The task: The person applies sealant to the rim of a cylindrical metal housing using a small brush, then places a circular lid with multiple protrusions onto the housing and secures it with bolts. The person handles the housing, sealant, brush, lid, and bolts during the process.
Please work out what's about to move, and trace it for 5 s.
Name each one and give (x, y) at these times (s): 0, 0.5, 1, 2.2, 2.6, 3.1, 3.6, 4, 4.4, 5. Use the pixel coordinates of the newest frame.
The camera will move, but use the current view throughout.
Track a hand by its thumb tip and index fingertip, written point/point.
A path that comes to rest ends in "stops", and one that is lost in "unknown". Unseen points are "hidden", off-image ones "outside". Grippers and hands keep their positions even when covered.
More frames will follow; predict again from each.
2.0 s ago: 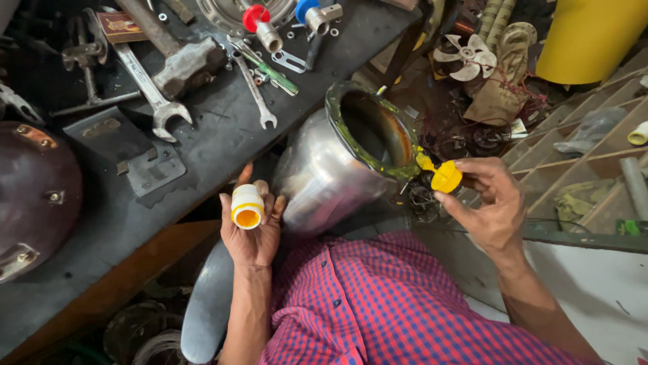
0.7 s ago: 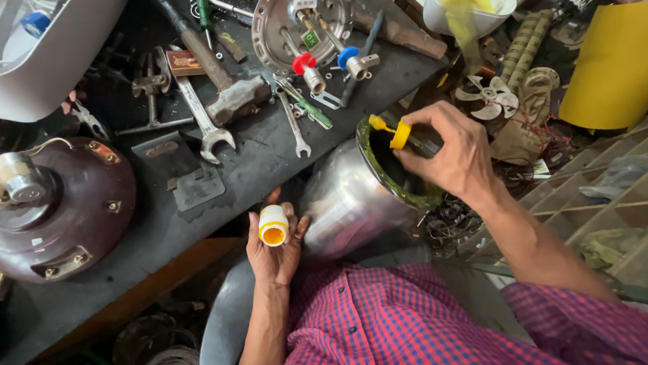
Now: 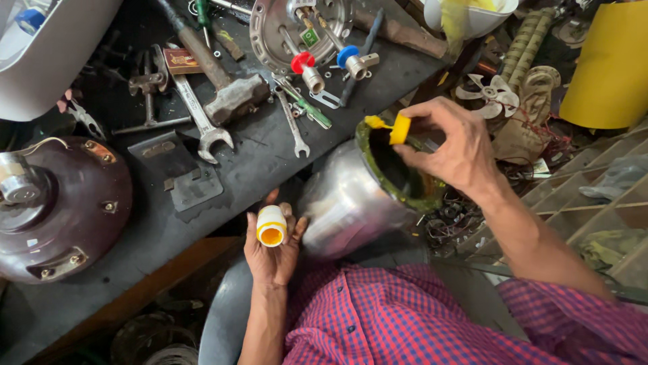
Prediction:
yellow cap with brush: (399, 129) (407, 126) (409, 130) (459, 144) (451, 154) (441, 149) (473, 167) (291, 244) (255, 246) (263, 230)
left hand: (248, 213)/(276, 192) (247, 213)/(276, 190) (246, 213)/(274, 191) (245, 211)/(273, 191) (245, 212)/(273, 190) (246, 211)/(273, 190) (244, 214)/(270, 192) (240, 217)/(264, 193) (244, 218)/(270, 196) (246, 222)/(270, 205)
right hand: (400, 147)/(408, 115) (409, 145)/(414, 113) (409, 147)/(415, 118) (463, 161)/(463, 133) (452, 169)/(457, 142) (438, 165)/(453, 141) (469, 176)/(489, 161) (321, 253)/(291, 231) (275, 242)/(245, 231) (261, 229)/(285, 207)

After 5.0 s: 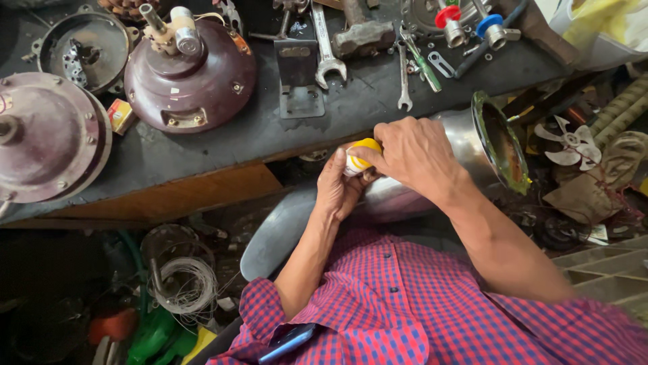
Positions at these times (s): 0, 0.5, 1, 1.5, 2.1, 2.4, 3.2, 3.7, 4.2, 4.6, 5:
white sealant bottle: (355, 163) (353, 162) (351, 166) (351, 164) (347, 160) outside (279, 6) stops
yellow cap with brush: (367, 151) (363, 147) (360, 150) (358, 150) (363, 145) outside outside stops
cylindrical steel housing: (456, 157) (456, 157) (456, 157) (456, 157) (456, 157) (456, 157) (456, 157) (443, 151) (403, 176) (397, 183) (408, 166)
left hand: (339, 148)/(362, 144) (338, 148)/(359, 142) (335, 150)/(358, 143) (336, 150)/(356, 141) (323, 149)/(351, 136) (325, 146)/(352, 131) (337, 154)/(349, 135) (419, 211)/(380, 136) (413, 231)/(348, 121) (408, 198)/(288, 111) (426, 192)/(305, 105)
right hand: (359, 154)/(385, 145) (355, 153)/(382, 143) (348, 159)/(374, 143) (347, 156)/(374, 145) (352, 146)/(381, 138) outside outside (432, 210)/(444, 169) (412, 233)/(458, 157) (435, 227)/(452, 157) (460, 191)/(448, 142)

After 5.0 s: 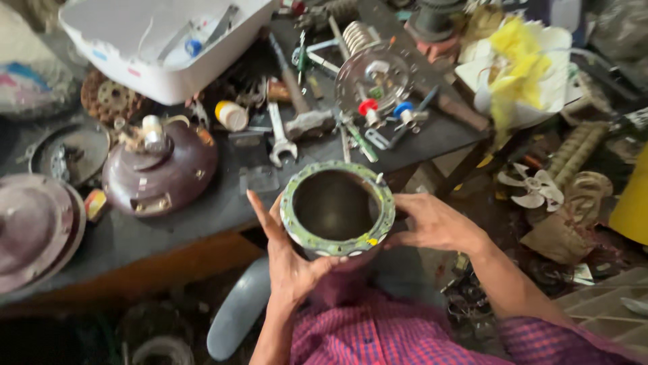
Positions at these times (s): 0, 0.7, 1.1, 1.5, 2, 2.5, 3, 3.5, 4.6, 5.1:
cylindrical steel housing: (337, 231) (299, 222) (279, 232) (289, 227) (332, 207) (319, 209) (333, 203) (314, 217) (303, 234) (303, 233)
left hand: (346, 254)/(240, 194) (279, 238)/(220, 155) (210, 207)/(221, 143) (232, 202)/(230, 143) (281, 241)/(259, 147) (316, 226)/(231, 171) (301, 240)/(224, 165) (316, 252)/(217, 181) (290, 264)/(234, 187) (296, 259)/(236, 185)
right hand: (392, 246)/(377, 205) (336, 261)/(346, 178) (309, 250)/(324, 170) (320, 262)/(337, 175) (376, 193)/(359, 169) (380, 176)/(357, 163) (372, 154)/(340, 148) (366, 156)/(335, 150) (364, 184)/(366, 157) (363, 137)/(365, 102)

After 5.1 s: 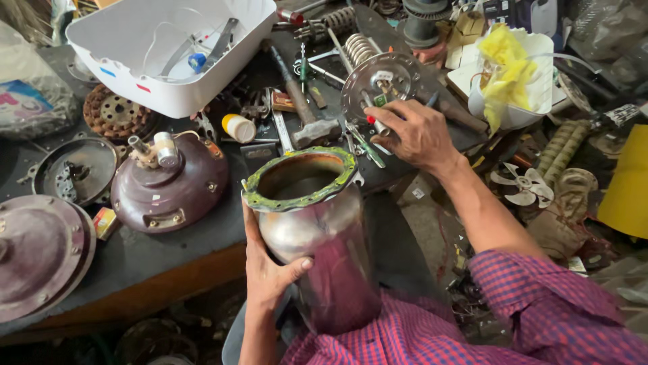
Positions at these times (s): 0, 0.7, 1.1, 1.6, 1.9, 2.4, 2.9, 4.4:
round lid with heating element and pipes: (381, 89) (369, 18) (375, 37) (304, 69) (300, 45) (307, 127) (303, 159) (289, 168)
right hand: (368, 141)/(367, 108) outside/(430, 13) (440, 4)/(420, 32) (342, 29)/(342, 60) (264, 35)/(287, 64) (248, 51)/(274, 78) (240, 84)/(267, 105) (305, 136)/(246, 93)

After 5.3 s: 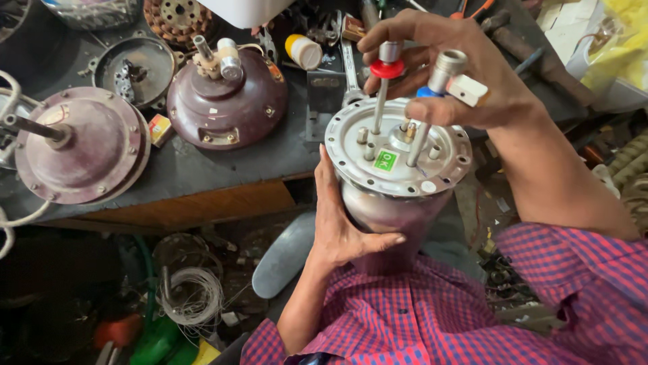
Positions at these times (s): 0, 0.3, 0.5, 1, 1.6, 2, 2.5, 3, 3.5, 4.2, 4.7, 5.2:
cylindrical steel housing: (390, 211) (399, 222) (403, 226) (417, 211) (427, 225) (429, 227) (429, 228) (431, 227) (425, 227) (426, 230) (426, 227) (424, 238)
round lid with heating element and pipes: (398, 145) (415, 158) (432, 170) (482, 182) (492, 162) (492, 163) (492, 160) (498, 165) (489, 167) (489, 179) (482, 189) (458, 190)
left hand: (404, 241)/(317, 147) (413, 250)/(335, 158) (421, 252)/(354, 165) (433, 226)/(379, 137) (438, 217)/(400, 108) (437, 217)/(398, 110) (434, 217)/(397, 111) (437, 209)/(402, 113) (432, 207)/(401, 115) (438, 220)/(405, 120) (446, 225)/(396, 131) (425, 204)/(378, 124)
right hand: (413, 111)/(377, 51) (435, 135)/(402, 65) (459, 156)/(429, 85) (527, 179)/(501, 112) (530, 146)/(514, 86) (534, 151)/(514, 94) (533, 147)/(514, 96) (543, 152)/(511, 92) (530, 149)/(505, 91) (522, 172)/(515, 102) (507, 201)/(533, 106) (502, 208)/(540, 110)

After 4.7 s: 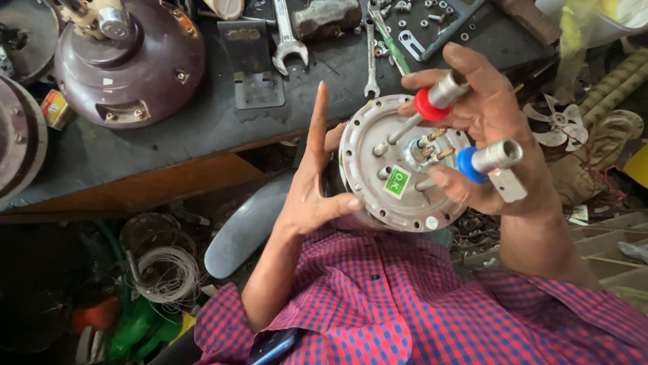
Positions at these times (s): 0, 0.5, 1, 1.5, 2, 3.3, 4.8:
cylindrical steel housing: (349, 208) (348, 220) (344, 216) (343, 220) (342, 222) (339, 223) (342, 215)
round lid with heating element and pipes: (405, 162) (386, 162) (360, 149) (363, 153) (367, 156) (359, 154) (341, 140)
left hand: (366, 207)/(317, 92) (346, 183)/(291, 86) (316, 171)/(263, 85) (329, 193)/(278, 101) (332, 197)/(285, 106) (326, 211)/(277, 103) (301, 164)/(250, 76)
right hand: (431, 176)/(456, 53) (432, 181)/(465, 58) (449, 167)/(416, 136) (427, 174)/(417, 138) (424, 173)/(413, 139) (450, 157)/(407, 129) (410, 159)/(383, 119)

